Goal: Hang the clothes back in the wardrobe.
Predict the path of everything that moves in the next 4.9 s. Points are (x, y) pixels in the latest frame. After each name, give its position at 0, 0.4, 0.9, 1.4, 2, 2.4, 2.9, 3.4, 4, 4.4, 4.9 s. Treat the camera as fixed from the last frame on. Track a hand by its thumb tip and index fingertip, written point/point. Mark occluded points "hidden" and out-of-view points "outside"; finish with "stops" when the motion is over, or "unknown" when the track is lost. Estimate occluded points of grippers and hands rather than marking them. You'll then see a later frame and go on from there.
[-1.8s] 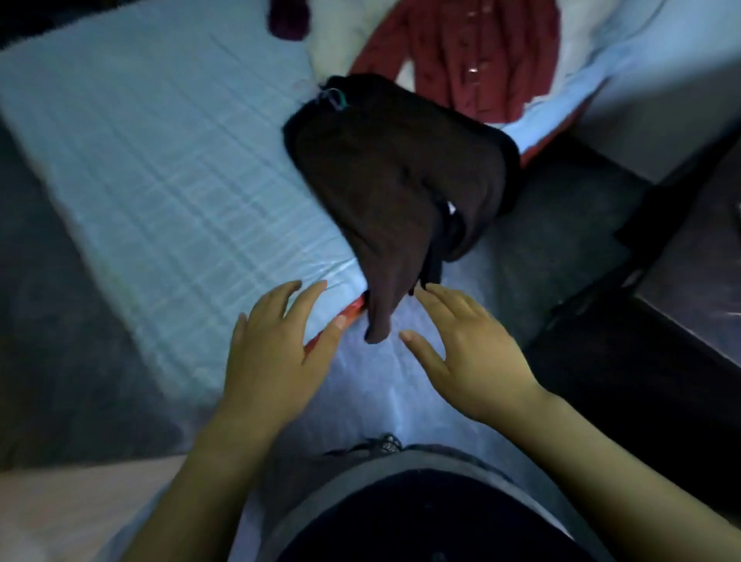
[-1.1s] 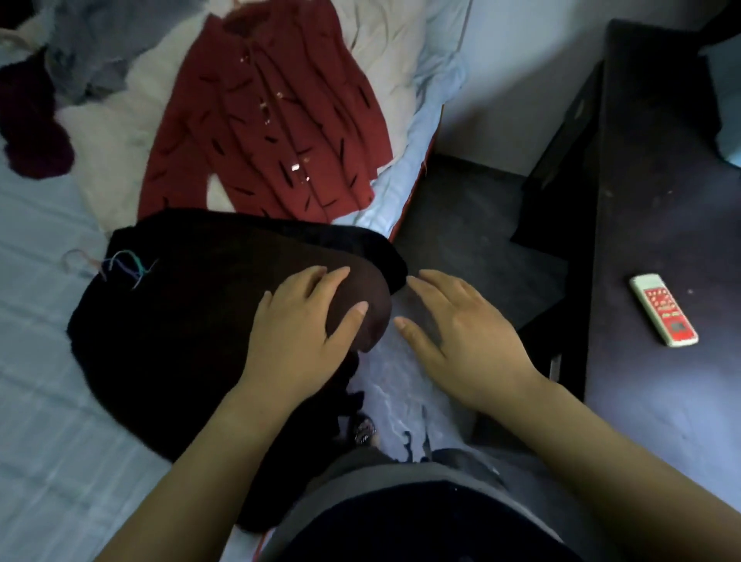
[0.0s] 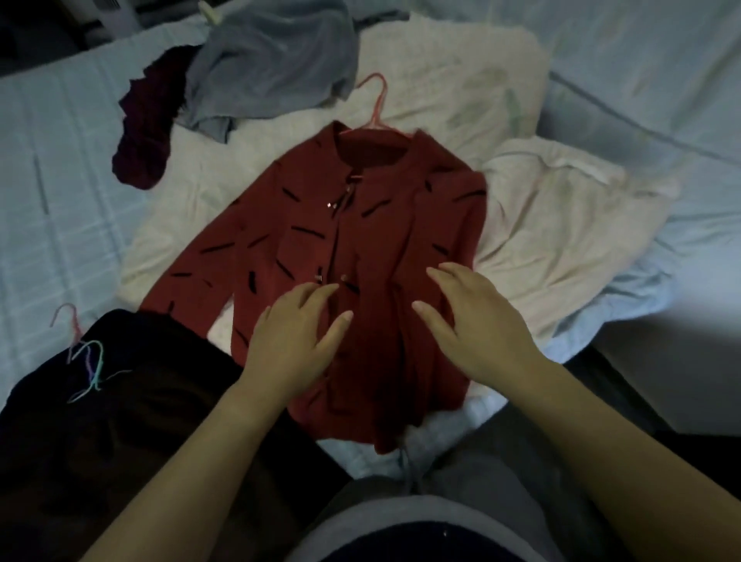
red patterned cardigan on orange hanger: (365, 278) (365, 278) (368, 287) (320, 263) outside outside outside hidden hidden hidden hidden
left hand: (347, 315)/(335, 288) (330, 167)/(325, 165) (333, 139)/(320, 150) (153, 97)/(134, 85) unknown
right hand: (417, 300)/(432, 273) (420, 153)/(434, 127) (415, 141)/(410, 133) (321, 62)/(300, 59) unknown

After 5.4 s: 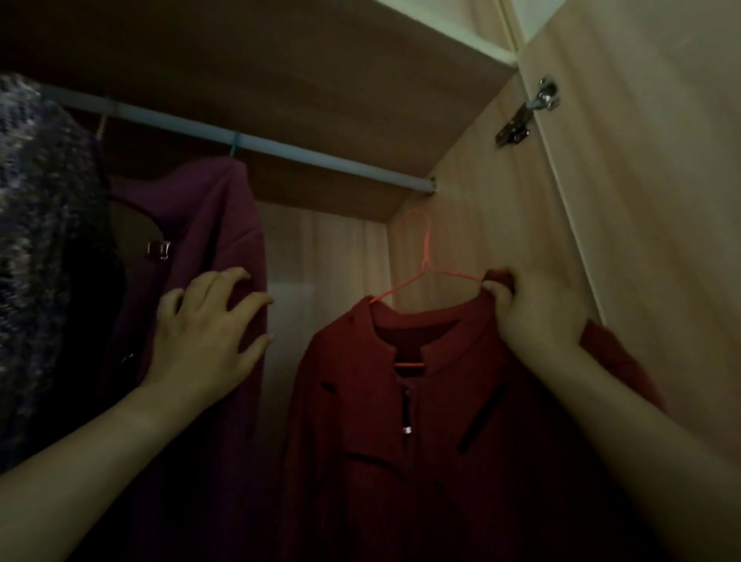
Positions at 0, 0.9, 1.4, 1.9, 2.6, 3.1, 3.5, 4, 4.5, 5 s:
red patterned cardigan on orange hanger: (428, 452) (322, 269) (285, 280) (292, 315) outside stops
purple coat on hanger: (214, 348) (198, 219) (153, 245) (184, 332) (230, 446) stops
left hand: (263, 348)/(258, 301) (201, 169)/(195, 141) (202, 223)/(205, 191) (235, 287)/(225, 217) (262, 495)/(250, 408) unknown
right hand: (489, 276)/(502, 272) (362, 167)/(362, 160) (312, 196)/(312, 191) (314, 272)/(357, 229) (320, 528)/(356, 450) unknown

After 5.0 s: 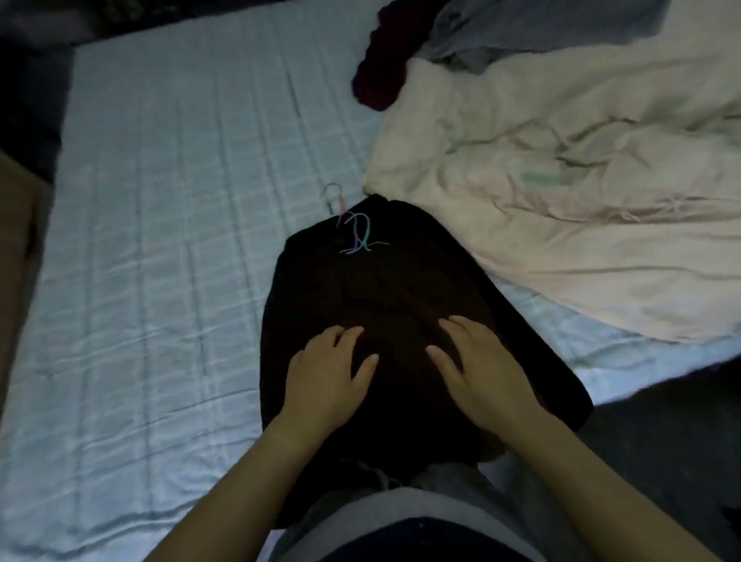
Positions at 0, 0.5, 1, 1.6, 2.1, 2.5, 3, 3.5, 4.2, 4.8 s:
dark brown trousers on teal hanger: (394, 348) (394, 348) (391, 338) (396, 348) (271, 520) outside hidden hidden hidden hidden
left hand: (377, 352)/(359, 324) (343, 245)/(328, 248) (346, 258)/(340, 257) (341, 273)/(335, 281) (89, 560)/(86, 555) unknown
right hand: (429, 347)/(438, 317) (396, 236)/(398, 226) (406, 259)/(405, 248) (419, 262)/(415, 243) (248, 422)/(243, 394) outside unknown

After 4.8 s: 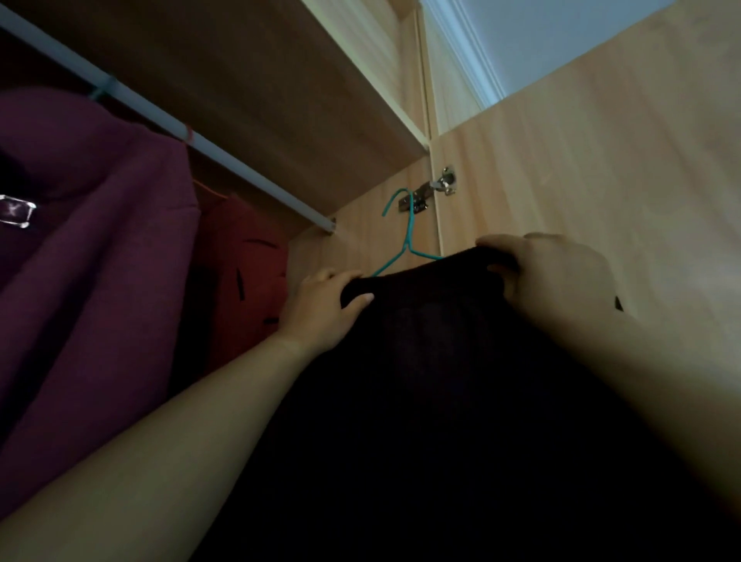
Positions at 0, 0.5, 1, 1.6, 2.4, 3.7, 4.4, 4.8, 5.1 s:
red patterned cardigan on orange hanger: (237, 290) (235, 338) (231, 329) (204, 305) stops
dark brown trousers on teal hanger: (446, 417) (349, 342) (318, 344) (303, 395) stops
left hand: (368, 291)/(359, 270) (290, 256)/(285, 226) (275, 258)/(257, 251) (273, 356)/(278, 322) unknown
right hand: (490, 260)/(472, 234) (382, 236)/(371, 220) (332, 265)/(335, 256) (330, 375)/(342, 354) unknown

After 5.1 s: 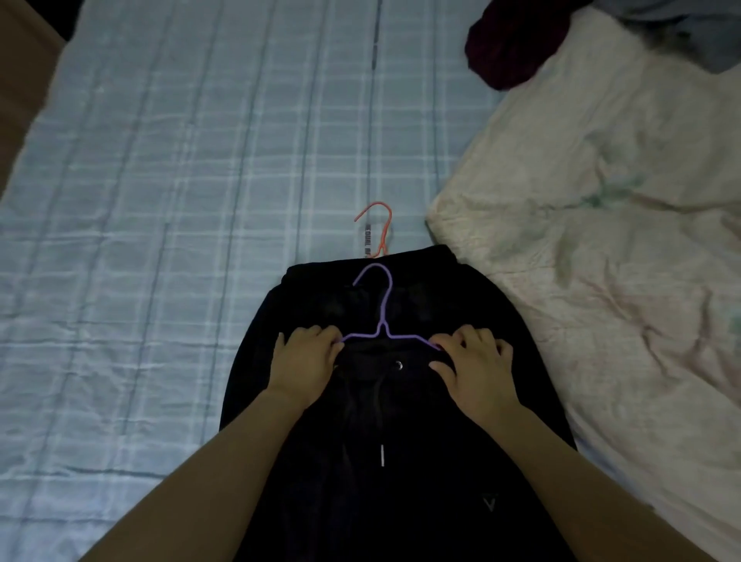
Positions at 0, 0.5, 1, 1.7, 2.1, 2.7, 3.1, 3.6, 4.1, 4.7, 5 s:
black drawstring trousers on purple hanger: (388, 452) outside hidden hidden hidden hidden hidden hidden hidden hidden hidden
left hand: (341, 340)/(336, 342) (199, 561)/(224, 536) unknown
right hand: (435, 374)/(438, 349) (407, 512)/(406, 486) unknown

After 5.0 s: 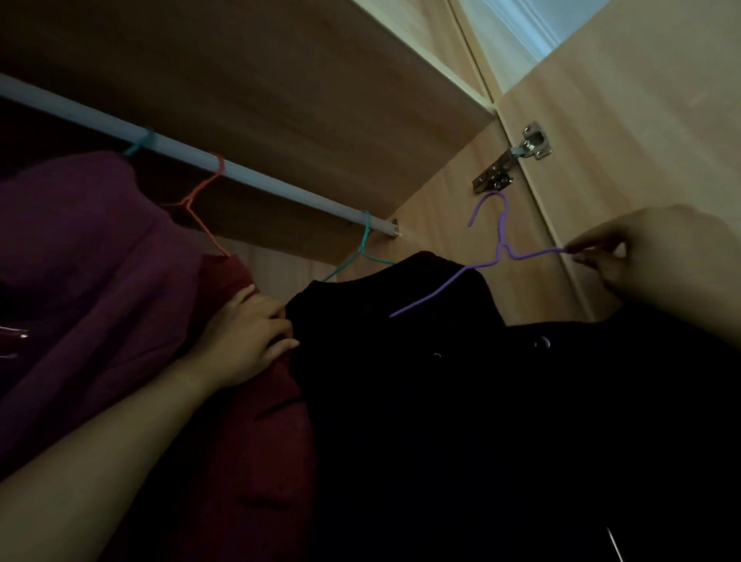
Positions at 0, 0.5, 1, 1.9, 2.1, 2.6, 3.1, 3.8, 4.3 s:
red patterned cardigan on orange hanger: (255, 446) (219, 404) (261, 369) (240, 386) (249, 396) outside outside hidden hidden
black drawstring trousers on purple hanger: (509, 446) (405, 390) (396, 349) (383, 357) (383, 357) (383, 357) (383, 357) hidden hidden
left hand: (297, 342)/(284, 346) (278, 309)/(273, 302) (301, 285)/(286, 275) (286, 272)/(280, 253) (282, 247)/(280, 215) (160, 339)/(184, 280) unknown
right hand: (572, 253)/(566, 247) (421, 243)/(415, 237) (370, 221)/(369, 220) (296, 223)/(292, 223) (291, 245)/(287, 256) (216, 390)/(285, 275) unknown

